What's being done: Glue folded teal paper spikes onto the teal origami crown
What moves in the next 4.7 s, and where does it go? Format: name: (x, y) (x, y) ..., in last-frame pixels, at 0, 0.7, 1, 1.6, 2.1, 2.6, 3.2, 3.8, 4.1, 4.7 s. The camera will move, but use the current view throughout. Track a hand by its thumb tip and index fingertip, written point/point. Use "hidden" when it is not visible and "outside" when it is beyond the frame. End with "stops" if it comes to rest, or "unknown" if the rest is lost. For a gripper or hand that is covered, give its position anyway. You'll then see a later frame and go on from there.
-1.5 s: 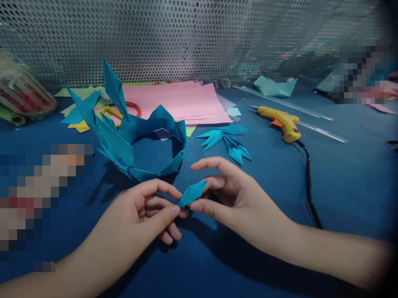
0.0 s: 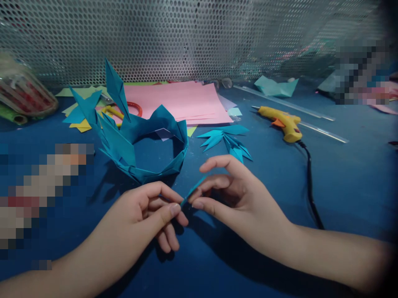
folded teal paper spike: (194, 190) (187, 196) (192, 193) (152, 194) (165, 192) stops
yellow hot glue gun: (284, 121) (284, 121) (284, 121) (284, 118) (303, 98) (291, 125) (252, 165) stops
left hand: (191, 207)/(183, 210) (186, 215)/(177, 220) (186, 205)/(177, 214) (176, 194)/(163, 203) (171, 181)/(160, 210) (171, 188)/(153, 209) (176, 188)/(156, 208) stops
right hand: (192, 199)/(201, 174) (204, 194)/(210, 211) (204, 195)/(228, 216) (267, 125)/(298, 143) (292, 127)/(291, 123) (250, 154)/(263, 144) (225, 171)/(240, 168) (229, 167)/(243, 165) stops

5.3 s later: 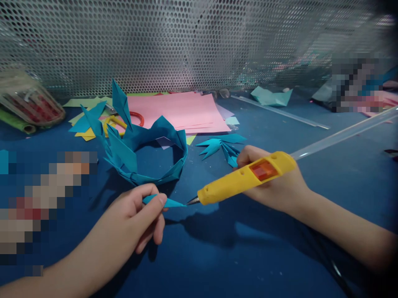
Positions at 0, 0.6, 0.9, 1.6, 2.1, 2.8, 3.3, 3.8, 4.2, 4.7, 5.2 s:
folded teal paper spike: (164, 202) (164, 203) (165, 204) (165, 205) (166, 205) (166, 206) (170, 201) (173, 211) (169, 209) (161, 211) (155, 149)
yellow hot glue gun: (250, 176) (249, 179) (248, 181) (246, 185) (246, 185) (243, 182) (278, 166) (278, 139) (279, 129) (277, 132) (277, 132)
left hand: (176, 196)/(159, 215) (174, 195)/(159, 215) (174, 198)/(159, 219) (174, 197)/(160, 218) (174, 198)/(159, 220) (175, 199)/(161, 221) (174, 196)/(161, 218) (181, 210)/(173, 224) (178, 210)/(175, 222) (143, 234)/(153, 215) (185, 280)/(187, 270)
right hand: (233, 176)/(246, 174) (229, 177)/(245, 177) (228, 176)/(247, 179) (224, 175)/(246, 180) (221, 177)/(243, 179) (221, 177)/(242, 178) (238, 177)/(258, 166) unknown

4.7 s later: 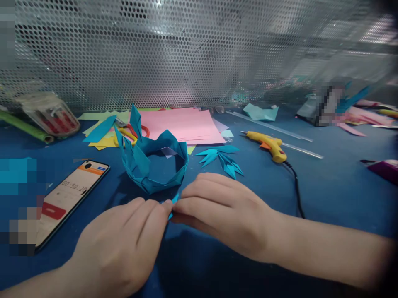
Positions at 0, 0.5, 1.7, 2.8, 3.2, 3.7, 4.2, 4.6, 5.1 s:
folded teal paper spike: (173, 203) (169, 156) (167, 176) (168, 180) stops
left hand: (163, 215)/(165, 208) (191, 263)/(193, 256) (163, 213)/(166, 194) (130, 227)/(165, 196) (131, 226)/(165, 193) (124, 225)/(161, 192) (159, 192)/(155, 191) (163, 187)/(162, 193) (164, 187)/(157, 200)
right hand: (175, 213)/(178, 215) (175, 160)/(180, 164) (171, 176)/(176, 181) (177, 184)/(162, 172) (178, 185)/(168, 185) (176, 185)/(168, 182) (176, 187)/(169, 183) (175, 188)/(172, 177) (176, 188)/(172, 177)

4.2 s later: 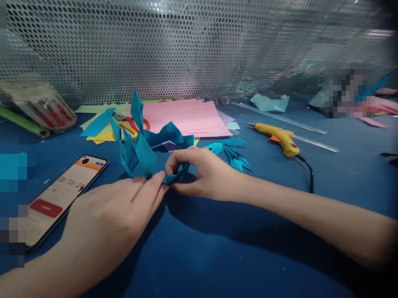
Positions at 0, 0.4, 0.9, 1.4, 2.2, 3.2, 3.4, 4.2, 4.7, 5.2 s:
teal origami crown: (156, 156) (157, 156) (157, 156) (156, 156) (157, 156) (156, 156) (156, 156) (163, 157) stops
left hand: (159, 191)/(155, 188) (163, 184)/(162, 190) (164, 186)/(157, 199) (160, 183)/(164, 180) (156, 185)/(153, 204) (159, 187)/(159, 190) (158, 188)/(161, 189) (164, 184)/(158, 193) (159, 185)/(159, 191) (161, 188)/(163, 192)
right hand: (178, 184)/(171, 180) (177, 185)/(174, 173) (178, 185)/(173, 173) (178, 185)/(174, 170) (180, 183)/(171, 178) (185, 177)/(166, 165) (183, 172)/(168, 160) (169, 182)/(171, 183) (170, 184)/(173, 186) (189, 186)/(183, 186)

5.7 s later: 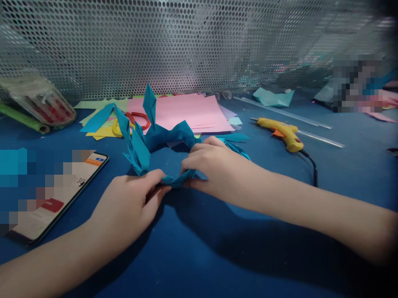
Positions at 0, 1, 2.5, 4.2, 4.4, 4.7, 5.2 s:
folded teal paper spike: (168, 180) (169, 160) stops
folded teal paper spike: (236, 137) (236, 137) (206, 201) (163, 185) (163, 185) (165, 187) (176, 189)
yellow hot glue gun: (282, 132) (282, 132) (282, 132) hidden (252, 147) (243, 162) (262, 148)
teal origami crown: (165, 154) (165, 144) stops
right hand: (187, 180)/(188, 181) (191, 168)/(169, 150) (207, 212)/(196, 198) unknown

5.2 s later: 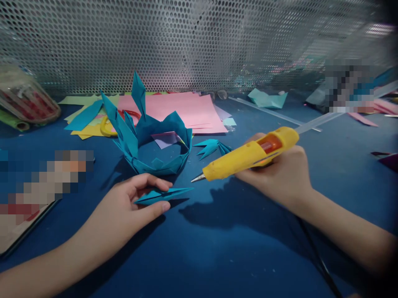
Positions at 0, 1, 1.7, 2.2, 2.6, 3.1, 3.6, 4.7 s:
yellow hot glue gun: (254, 154) (231, 185) (235, 190) (237, 189) (238, 190) (238, 185) (235, 177) (235, 188)
left hand: (172, 199)/(166, 193) (173, 208)/(174, 195) (167, 206)/(175, 196) (165, 205)/(174, 195) (167, 204)/(176, 192) (168, 204)/(173, 184) (169, 201)/(172, 176) (170, 204)/(171, 183)
right hand: (235, 162)/(248, 166) (213, 182)/(226, 181) (216, 187)/(224, 181) (218, 182)/(226, 183) (221, 182)/(227, 184) (215, 180)/(225, 179) (218, 175)/(226, 176) (224, 180)/(225, 180)

